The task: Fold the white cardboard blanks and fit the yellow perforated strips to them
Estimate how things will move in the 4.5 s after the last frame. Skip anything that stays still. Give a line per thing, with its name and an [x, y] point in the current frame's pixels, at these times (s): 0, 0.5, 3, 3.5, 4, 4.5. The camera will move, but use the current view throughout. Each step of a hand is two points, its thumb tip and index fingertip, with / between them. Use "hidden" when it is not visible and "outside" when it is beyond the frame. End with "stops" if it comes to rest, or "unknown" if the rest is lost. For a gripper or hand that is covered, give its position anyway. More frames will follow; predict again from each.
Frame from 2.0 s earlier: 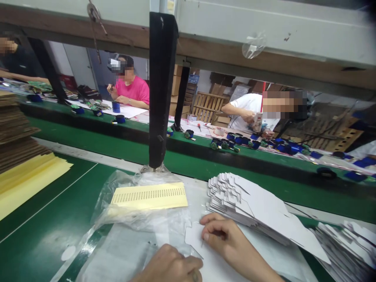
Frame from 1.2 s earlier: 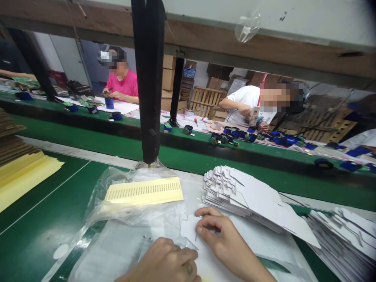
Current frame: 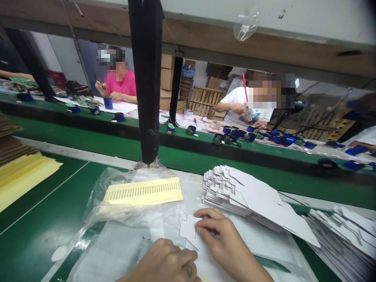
white cardboard blank: [204, 251] [204, 253] [354, 235] stops
white cardboard blank: [261, 198] [261, 198] [281, 221] [248, 232] [213, 243] [213, 243]
yellow label strip: [203, 280] [203, 280] hidden hidden [229, 274] [209, 255]
right hand: [199, 225]/[194, 238] [197, 232]/[193, 235] [295, 249]/[268, 224] unknown

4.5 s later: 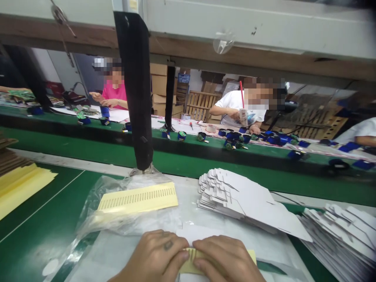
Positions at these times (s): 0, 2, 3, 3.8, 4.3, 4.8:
white cardboard blank: [197, 236] [190, 253] [192, 254] [194, 253] [193, 253] [196, 253]
yellow label strip: [203, 260] hidden outside stops
right hand: [201, 252]/[194, 247] [192, 226]/[194, 237] [191, 238]/[186, 249] [197, 224]/[195, 235] [193, 229]/[188, 245] [195, 232]/[188, 250]

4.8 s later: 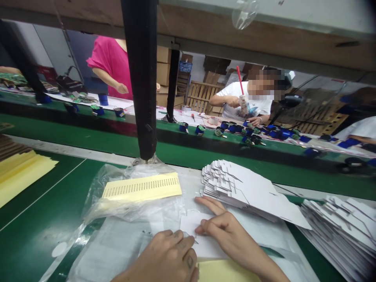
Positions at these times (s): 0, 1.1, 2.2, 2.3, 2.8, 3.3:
right hand: [200, 220]/[193, 236] [197, 220]/[194, 240] [200, 217]/[191, 229] [200, 217]/[191, 229] [198, 219]/[202, 243] [197, 217]/[207, 244]

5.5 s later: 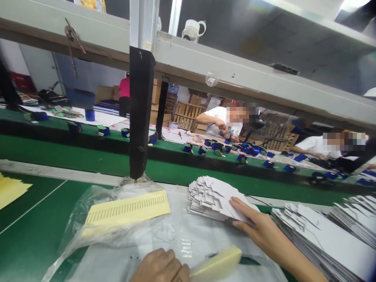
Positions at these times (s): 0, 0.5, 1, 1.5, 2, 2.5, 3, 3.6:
white cardboard blank: [231, 200] [216, 212] [187, 234] [187, 234] [196, 251] [193, 253] stops
yellow label strip: hidden hidden [193, 267] [193, 258] outside stops

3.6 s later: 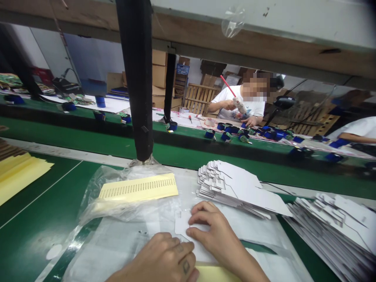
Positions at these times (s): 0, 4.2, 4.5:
white cardboard blank: [199, 237] [374, 232] [374, 232]
yellow label strip: [217, 275] [205, 260] [195, 242]
left hand: [194, 263]/[190, 263] [186, 245]/[183, 262] [182, 229]/[188, 240]
right hand: [190, 228]/[188, 229] [206, 256]/[198, 246] [193, 233]/[183, 234]

